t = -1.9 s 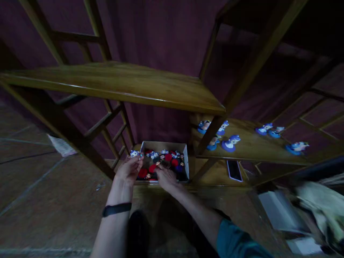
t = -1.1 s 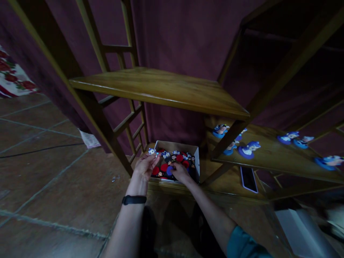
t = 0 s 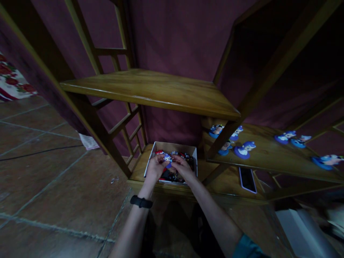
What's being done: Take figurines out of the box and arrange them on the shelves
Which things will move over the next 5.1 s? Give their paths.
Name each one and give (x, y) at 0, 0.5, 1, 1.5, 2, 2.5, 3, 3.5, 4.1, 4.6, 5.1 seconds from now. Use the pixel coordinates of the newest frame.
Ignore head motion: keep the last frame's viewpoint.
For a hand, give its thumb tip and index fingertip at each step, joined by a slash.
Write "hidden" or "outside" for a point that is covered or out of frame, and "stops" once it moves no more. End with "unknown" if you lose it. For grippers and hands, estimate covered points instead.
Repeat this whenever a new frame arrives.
purple and white figurine: (167, 158) (175, 156) (175, 157) stops

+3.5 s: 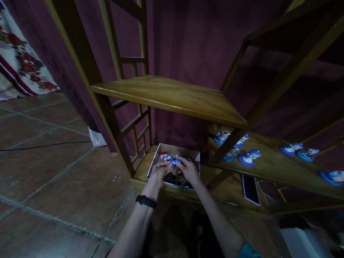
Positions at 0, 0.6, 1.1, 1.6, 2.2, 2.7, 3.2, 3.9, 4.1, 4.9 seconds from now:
purple and white figurine: (176, 161) (175, 161) (175, 160) (176, 160) (176, 160) (175, 161) (177, 160) (176, 159) (177, 159) (185, 164)
left hand: (172, 165)/(172, 163) (171, 164)/(170, 162) (172, 164)/(171, 161) (174, 163)/(173, 162) (172, 164)/(172, 162) (173, 165)/(172, 163) (175, 165)/(172, 159) (176, 163)/(174, 157) (177, 162)/(176, 157) (179, 170)/(182, 160)
right hand: (178, 164)/(175, 158) (178, 163)/(178, 155) (179, 162)/(177, 160) (179, 163)/(179, 163) (179, 162)/(178, 161) (178, 163)/(177, 163) (178, 163)/(178, 158) (180, 162)/(180, 157) (181, 161)/(180, 157) (183, 166)/(184, 158)

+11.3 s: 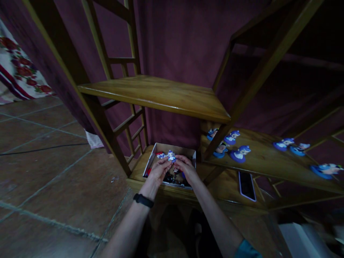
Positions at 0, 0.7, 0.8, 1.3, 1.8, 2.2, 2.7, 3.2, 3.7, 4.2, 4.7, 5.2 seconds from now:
left hand: (172, 163)/(170, 158) (175, 163)/(173, 156) (174, 163)/(173, 156) (173, 163)/(170, 156) (169, 160)/(167, 156) (169, 161)/(168, 157) (171, 161)/(169, 157) (171, 160)/(168, 155) (171, 159)/(166, 155) (165, 157)/(163, 153) (164, 155)/(164, 152) (169, 158)/(170, 154)
right hand: (177, 160)/(176, 157) (176, 160)/(175, 157) (176, 160)/(175, 157) (178, 157)/(178, 153) (176, 159)/(176, 155) (175, 159)/(177, 155) (176, 160)/(178, 156) (174, 160)/(176, 155) (174, 159)/(174, 155) (173, 162)/(169, 157) (172, 161)/(169, 154) (176, 155)/(175, 152)

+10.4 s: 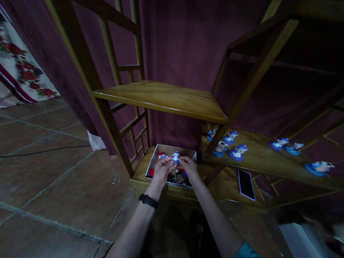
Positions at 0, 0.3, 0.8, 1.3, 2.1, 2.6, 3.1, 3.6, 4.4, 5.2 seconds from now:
purple and white figurine: (176, 156) (175, 156) (172, 155) (172, 155) (173, 154) (174, 155) (169, 154) (169, 159) (173, 156) (170, 155)

